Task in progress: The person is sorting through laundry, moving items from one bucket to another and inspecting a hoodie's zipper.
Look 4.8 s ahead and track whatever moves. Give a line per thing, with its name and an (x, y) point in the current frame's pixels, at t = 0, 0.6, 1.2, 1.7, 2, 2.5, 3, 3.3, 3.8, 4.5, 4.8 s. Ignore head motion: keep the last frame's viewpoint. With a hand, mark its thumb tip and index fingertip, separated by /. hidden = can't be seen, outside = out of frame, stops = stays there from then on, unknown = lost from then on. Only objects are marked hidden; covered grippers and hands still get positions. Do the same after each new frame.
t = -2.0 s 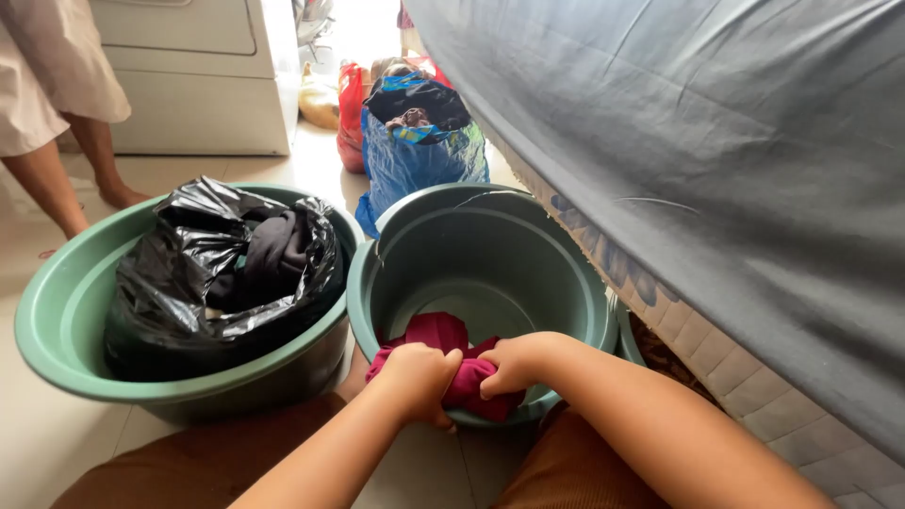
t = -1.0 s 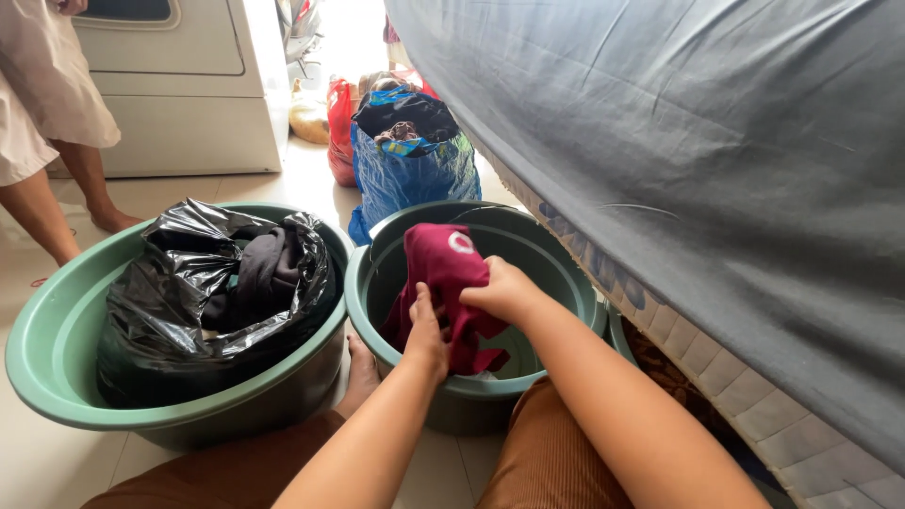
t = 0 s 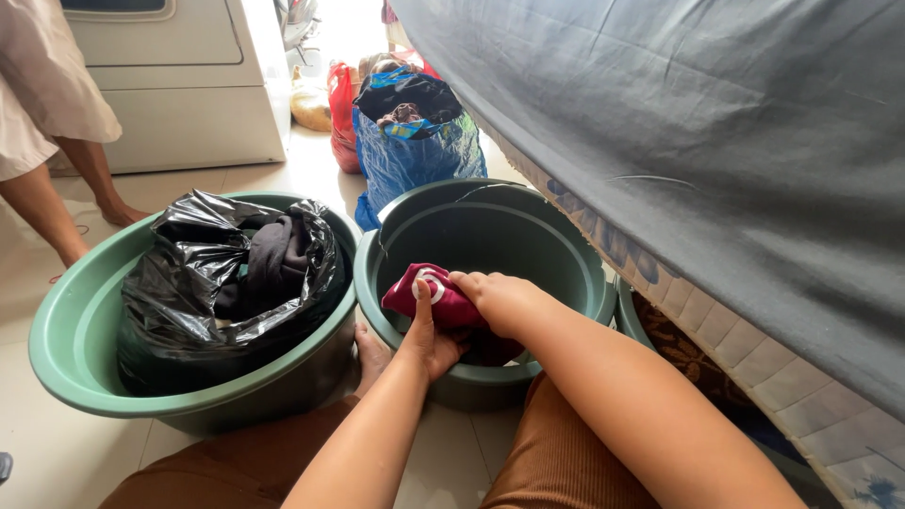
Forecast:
maroon garment with white print: (438, 300) (455, 304) (452, 313) (455, 306) (453, 298) (445, 302) (448, 309) (451, 308) (445, 301) (455, 296) (442, 288)
left hand: (409, 267)/(451, 295) (402, 281)/(442, 302) (434, 283)/(458, 301) (419, 282)/(463, 292) (395, 289)/(447, 282) (392, 296)/(441, 288) (400, 290)/(452, 289) (401, 287)/(453, 287) (400, 289)/(449, 285) (410, 299)/(457, 289) (508, 317)/(520, 303)
right hand: (494, 321)/(454, 271) (516, 286)/(495, 258) (458, 343)/(454, 274) (474, 318)/(459, 275) (457, 307)/(451, 267) (450, 313)/(442, 275) (437, 317)/(445, 278) (437, 322)/(451, 269) (449, 305)/(459, 277) (471, 328)/(474, 269) (481, 309)/(476, 262)

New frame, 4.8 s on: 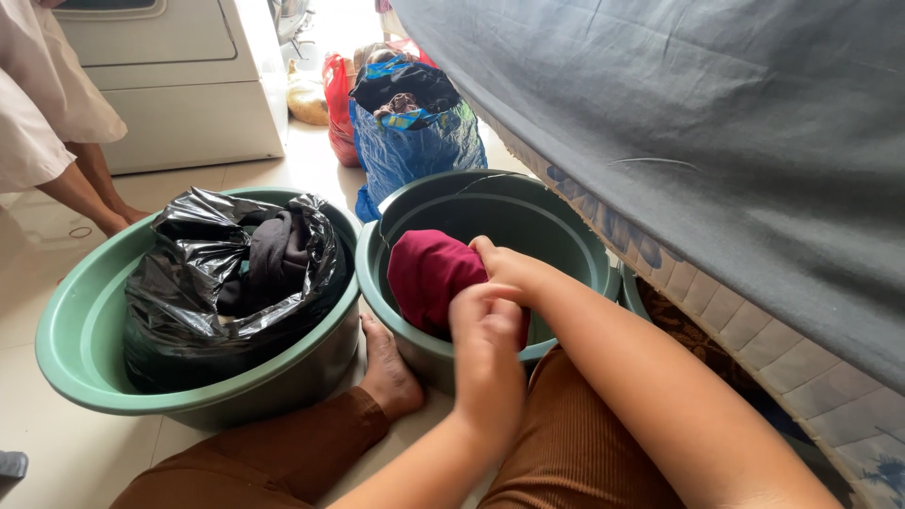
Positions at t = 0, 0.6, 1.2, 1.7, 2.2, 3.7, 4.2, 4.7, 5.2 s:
maroon garment with white print: (438, 280) (453, 287) (454, 286) (455, 289) (458, 289) (469, 241) (428, 260) (442, 281) (430, 275)
left hand: (504, 308)/(515, 294) (361, 300)/(401, 312) (365, 297)/(397, 314) (359, 295)/(402, 308) (359, 294)/(400, 308) (399, 207)/(429, 216) (407, 212)/(421, 244) (413, 229)/(433, 254) (367, 247)/(415, 249)
right hand: (478, 300)/(472, 253) (473, 297)/(476, 259) (474, 296)/(478, 257) (475, 299)/(479, 261) (477, 298)/(481, 259) (477, 251)/(486, 208) (430, 302)/(427, 233) (468, 278)/(465, 239) (471, 354)/(470, 295)

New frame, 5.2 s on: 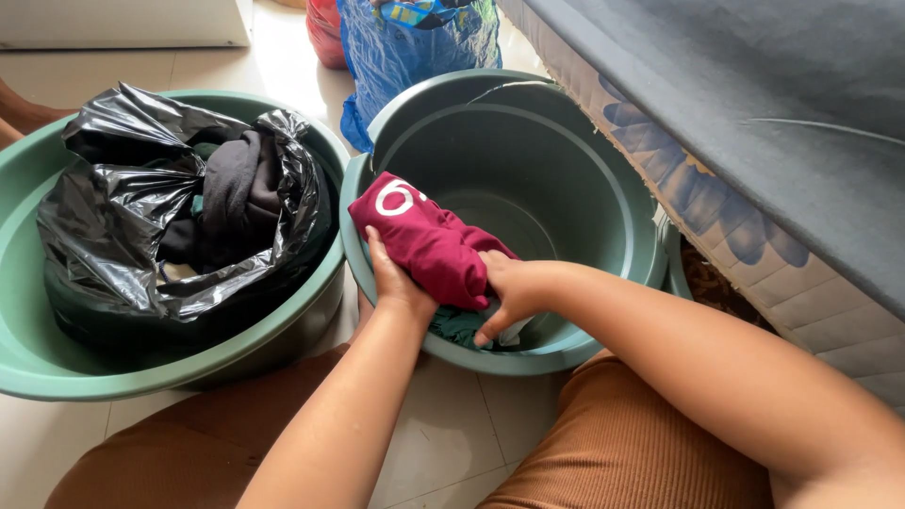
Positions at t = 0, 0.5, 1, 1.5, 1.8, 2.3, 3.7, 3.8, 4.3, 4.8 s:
maroon garment with white print: (431, 247) (449, 245) (450, 254) (448, 248) (463, 242) (442, 256) (452, 246) (453, 246) (454, 229) (429, 222)
left hand: (356, 211)/(414, 211) (382, 207)/(434, 209) (384, 199)/(448, 209) (400, 201)/(439, 216) (409, 203)/(459, 207) (380, 215)/(420, 218) (383, 216)/(432, 218) (385, 215)/(436, 214) (383, 220)/(445, 201) (379, 215)/(422, 207)
right hand: (476, 347)/(475, 271) (513, 239)/(491, 226) (468, 257)/(435, 242) (457, 310)/(446, 218) (424, 260)/(484, 189) (437, 289)/(437, 212) (467, 239)/(475, 221) (465, 236)/(470, 224) (449, 256)/(485, 205) (438, 260)/(449, 210)

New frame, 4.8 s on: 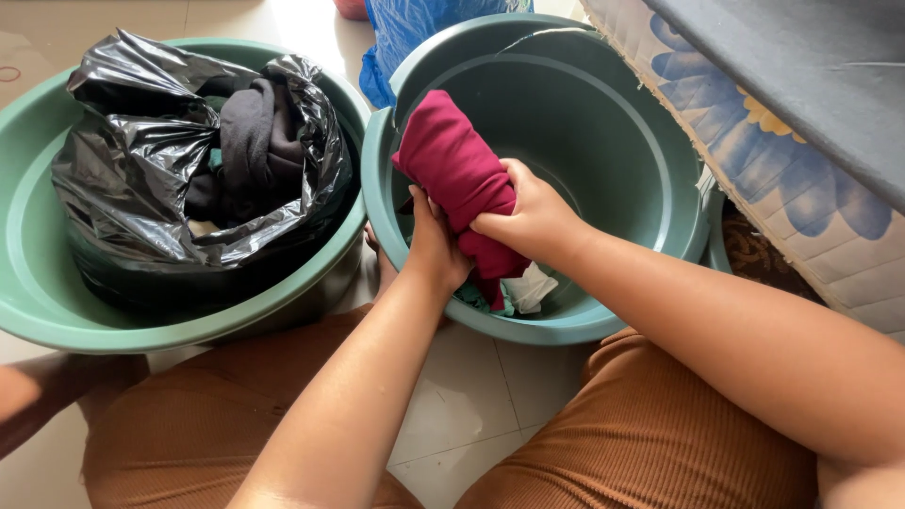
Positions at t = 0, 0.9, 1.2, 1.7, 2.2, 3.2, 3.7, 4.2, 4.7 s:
maroon garment with white print: (461, 187) (466, 198) (467, 200) (469, 201) (475, 203) (476, 198) (480, 204) (478, 202) (483, 194)
left hand: (409, 177)/(451, 172) (407, 170)/(459, 186) (406, 178)/(458, 189) (396, 241)/(440, 241) (426, 176)/(475, 182) (406, 164)/(456, 167) (404, 169)/(456, 168) (404, 171)/(457, 167) (411, 172)/(461, 160)
right hand: (471, 226)/(483, 175) (476, 221)/(476, 177) (480, 217)/(481, 175) (472, 214)/(475, 187) (500, 206)/(499, 178) (471, 236)/(494, 177) (470, 238)/(484, 177) (479, 190)/(509, 176) (457, 235)/(504, 175)

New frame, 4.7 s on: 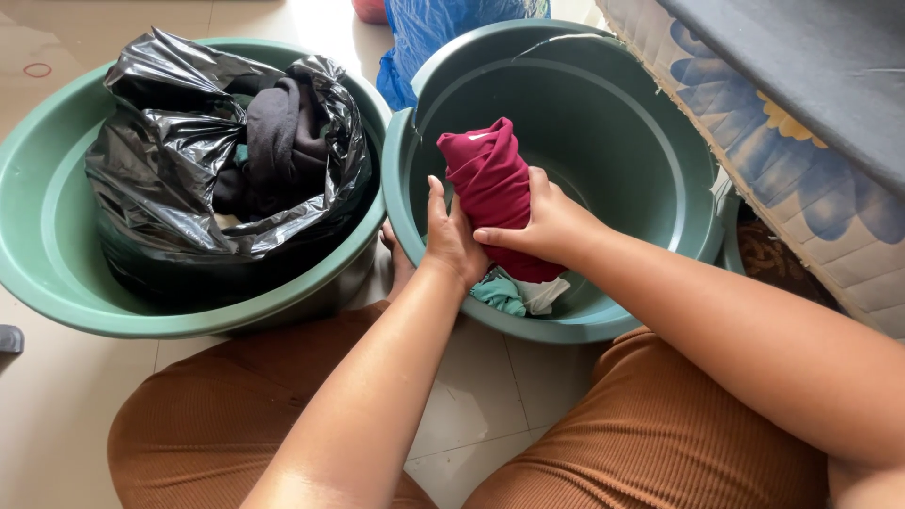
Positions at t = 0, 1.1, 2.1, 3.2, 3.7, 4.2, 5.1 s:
maroon garment with white print: (495, 195) (523, 201) (523, 218) (468, 186) (441, 204) (424, 159) (424, 159)
left hand: (425, 173)/(473, 162) (480, 194)/(483, 192) (490, 204)/(502, 210) unknown
right hand: (469, 235)/(516, 178) (525, 193)/(527, 171) (543, 188)/(533, 195) (474, 158)/(506, 174) (441, 164)/(463, 173) (404, 127)/(403, 121) (232, 144)/(208, 125)

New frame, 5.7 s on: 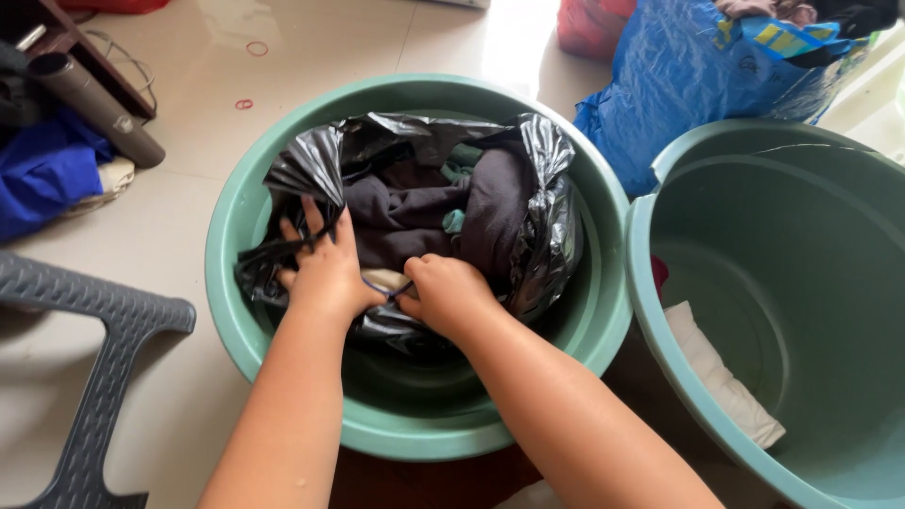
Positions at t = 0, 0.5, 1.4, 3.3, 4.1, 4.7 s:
teal and charcoal hoodie: (452, 212) (452, 212) (465, 224) (765, 324) (694, 340) (860, 320)
black plastic bag: (403, 240) (427, 233) (425, 256) (400, 288) (429, 267) (474, 326)
left hand: (383, 297)/(331, 205) (408, 279)/(399, 202) (398, 242)/(379, 258) (364, 247)/(370, 270) (488, 298)/(471, 279) (833, 481)/(827, 348)
right hand: (404, 299)/(417, 282) (439, 247)/(489, 182) (454, 277)/(488, 275) outside outside outside

